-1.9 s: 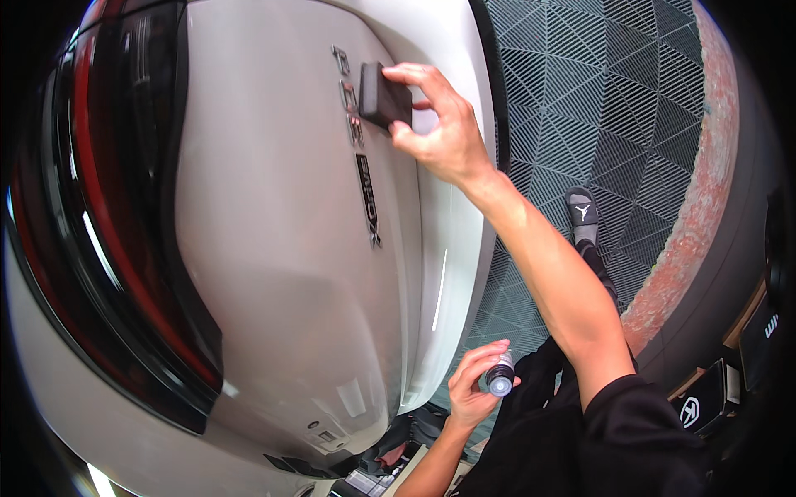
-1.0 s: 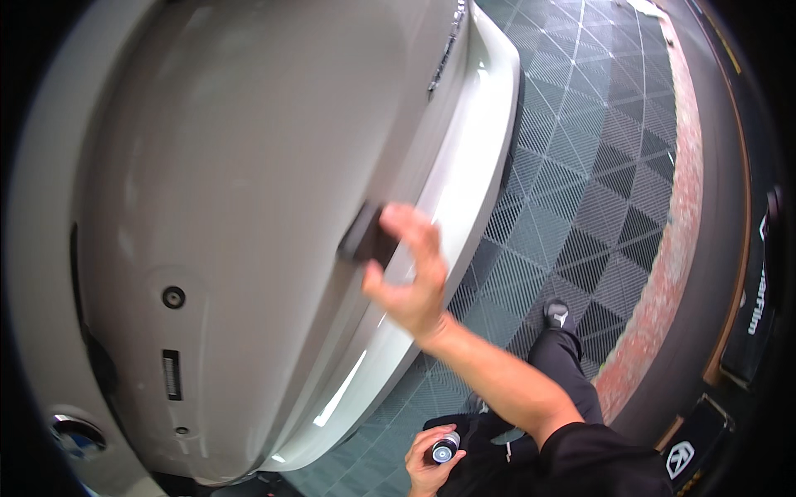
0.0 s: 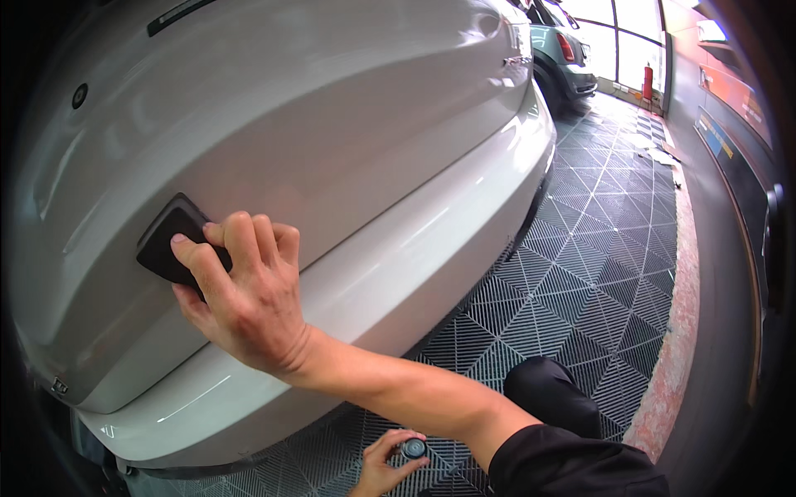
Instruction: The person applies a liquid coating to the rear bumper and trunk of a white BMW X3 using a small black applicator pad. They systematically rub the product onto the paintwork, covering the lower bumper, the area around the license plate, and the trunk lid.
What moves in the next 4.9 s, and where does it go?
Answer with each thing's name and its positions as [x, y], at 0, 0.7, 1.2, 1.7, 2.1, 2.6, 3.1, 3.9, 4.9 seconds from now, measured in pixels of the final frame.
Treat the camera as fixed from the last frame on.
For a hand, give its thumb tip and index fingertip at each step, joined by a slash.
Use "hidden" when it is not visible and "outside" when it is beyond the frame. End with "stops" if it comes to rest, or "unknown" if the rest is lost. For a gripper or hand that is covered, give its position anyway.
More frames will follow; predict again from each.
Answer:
black applicator pad: [178, 241] [512, 94] [524, 91] [477, 133] [358, 208] [199, 313] [311, 227] [513, 102] [157, 341]
small coating bottle: [413, 449] [422, 429] [433, 446] [454, 444] [452, 476] [383, 493] [391, 461] [419, 441] outside
left hand: [428, 461]/[417, 435] [436, 440]/[423, 417] [450, 449]/[431, 432] [469, 452]/[453, 428] [455, 486]/[444, 465] [395, 496]/[367, 483] [408, 466]/[381, 449] [431, 446]/[412, 426] outside
right hand: [191, 283]/[181, 240] [509, 95]/[521, 82] [520, 93]/[530, 85] [466, 143]/[490, 127] [344, 233]/[373, 215] [203, 336]/[210, 326] [312, 255]/[326, 236] [509, 105]/[522, 98] [165, 352]/[167, 342]

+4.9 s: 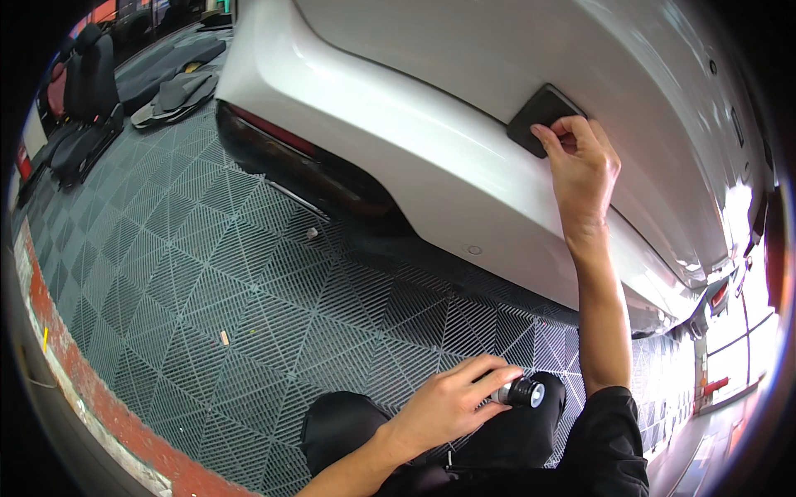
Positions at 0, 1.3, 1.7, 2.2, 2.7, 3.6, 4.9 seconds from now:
black applicator pad: [545, 119] [316, 4] [372, 26] outside [416, 10] [636, 114] outside
small coating bottle: [516, 393] [484, 362] [475, 362] [479, 366] [469, 366] [482, 359] [468, 351]
left hand: [504, 405]/[519, 372] [478, 383]/[480, 342] [474, 383]/[473, 340] [479, 383]/[479, 345] [472, 384]/[470, 348] [485, 375]/[484, 342] [474, 370]/[469, 334]
right hand: [535, 129]/[554, 133] [332, 18]/outside [380, 48]/[363, 39] [324, 11]/outside [434, 34]/[419, 15] [618, 106]/[654, 115] outside

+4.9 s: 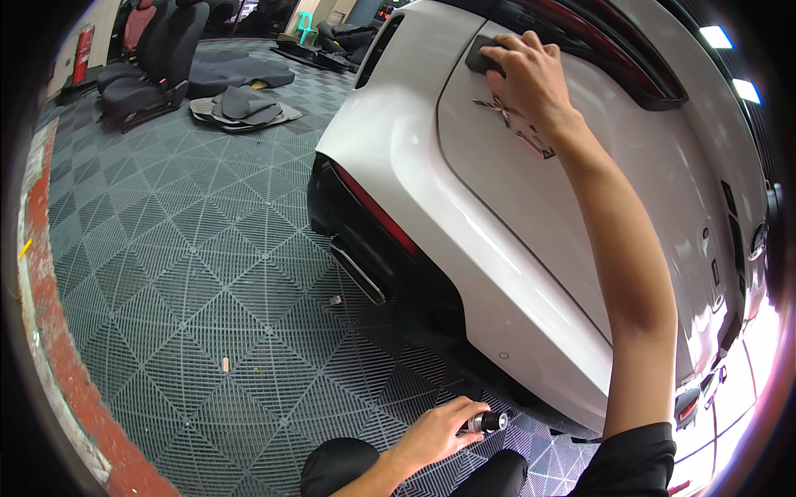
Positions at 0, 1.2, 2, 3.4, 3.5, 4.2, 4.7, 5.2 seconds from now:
black applicator pad: [486, 56] [444, 80] [494, 164] [622, 130] [611, 160] [607, 193] [677, 125] [674, 185]
right hand: [497, 71]/[486, 51] [452, 93]/[454, 84] [503, 179]/[498, 169] [622, 147]/[626, 121] [609, 182]/[614, 155] [609, 218]/[613, 196] [677, 138]/[680, 119] [671, 202]/[681, 181]

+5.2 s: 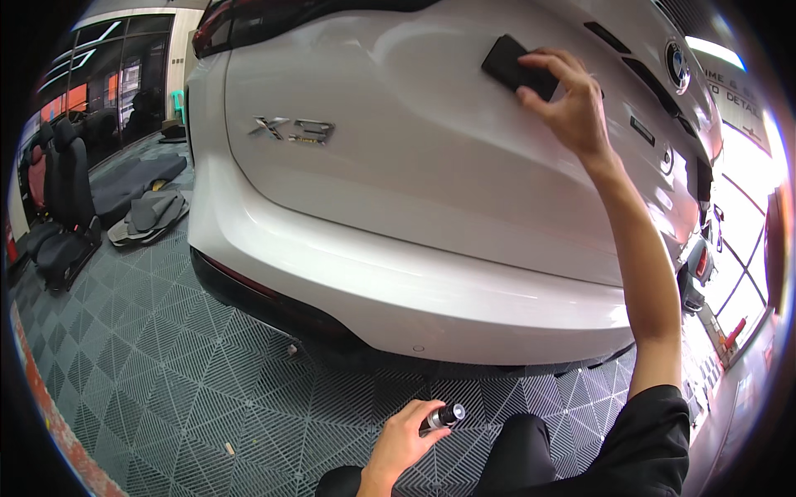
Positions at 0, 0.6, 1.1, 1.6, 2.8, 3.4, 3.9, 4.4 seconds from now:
black applicator pad: [517, 68] [485, 243] [557, 70] [582, 133] [470, 197] [658, 243] [648, 254] [446, 207]
small coating bottle: [443, 417] [455, 424] [448, 423] [460, 422] [458, 423] [445, 427] [457, 429] [431, 435]
left hand: [452, 431]/[442, 405] [462, 439]/[454, 411] [457, 435]/[450, 410] [466, 436]/[463, 410] [464, 436]/[463, 411] [450, 441]/[449, 415] [461, 442]/[461, 417] [447, 446]/[449, 420]
right hand: [526, 90]/[525, 58] [493, 259]/[483, 251] [563, 88]/[561, 65] [582, 154]/[587, 125] [457, 228]/[484, 187] [649, 247]/[666, 238] [637, 252]/[649, 255] [426, 228]/[450, 222]

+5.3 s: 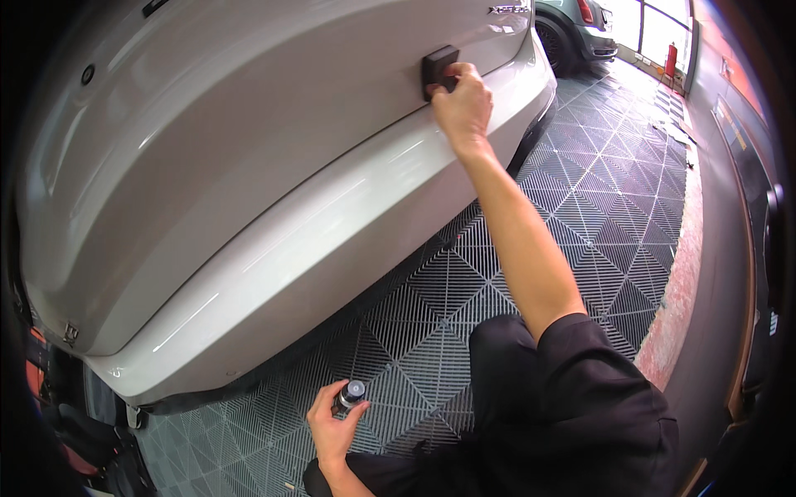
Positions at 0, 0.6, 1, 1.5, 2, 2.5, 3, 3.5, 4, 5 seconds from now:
black applicator pad: [439, 72] [526, 37] [507, 36] outside outside outside [307, 25] [68, 271] [38, 244] outside
small coating bottle: [350, 396] [367, 391] [377, 375] [375, 369] [391, 354] [398, 353] [376, 373] [353, 414] [346, 412] [351, 385]
left hand: [366, 405]/[346, 384] [389, 392]/[368, 377] [400, 378]/[377, 362] [395, 372]/[376, 354] [411, 358]/[391, 339] [421, 354]/[397, 340] [398, 380]/[376, 358] [372, 419]/[345, 399] [363, 415]/[336, 399] [366, 387]/[348, 371]
right hand: [435, 88]/[449, 71] [521, 38]/[533, 30] [501, 39]/[519, 32] outside outside outside [328, 35]/[304, 9] [80, 272]/[66, 263] [52, 252]/[43, 232] outside

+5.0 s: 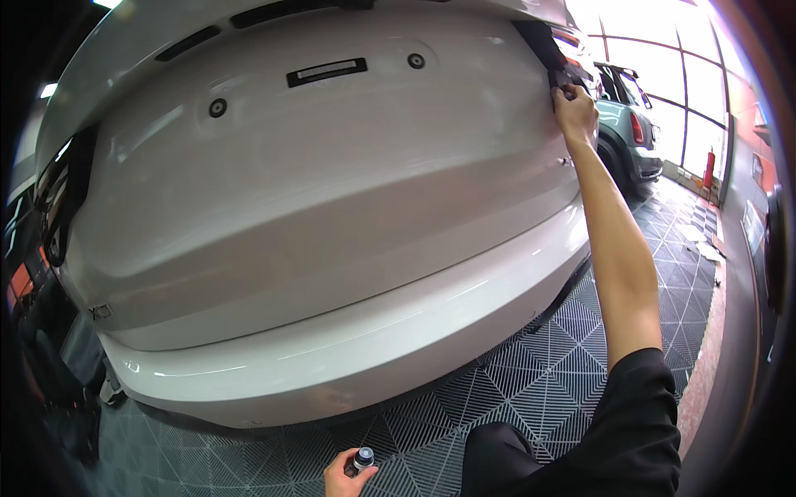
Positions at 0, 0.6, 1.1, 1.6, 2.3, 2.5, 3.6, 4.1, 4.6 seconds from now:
black applicator pad: [561, 84] [440, 30] [231, 52] [290, 156] [427, 354] [513, 364] [567, 280] [601, 235] [542, 310]
small coating bottle: [359, 462] [363, 463] [367, 473] [361, 489] [377, 476] [400, 467] [609, 317] [633, 313] [639, 292]
left hand: [374, 468]/[361, 450] [381, 470]/[362, 451] [384, 481]/[367, 459] [377, 496]/[355, 477] [392, 486]/[380, 464] [417, 480]/[400, 453] [621, 339]/[607, 305] [643, 331]/[632, 299] [653, 311]/[634, 272]
right hand: [553, 89]/[567, 86] [421, 27]/[451, 19] [218, 76]/[247, 32] [106, 190]/[112, 164] [409, 387]/[453, 342] [503, 369]/[520, 358] [563, 297]/[576, 279] [597, 243]/[602, 234] [538, 323]/[550, 311]

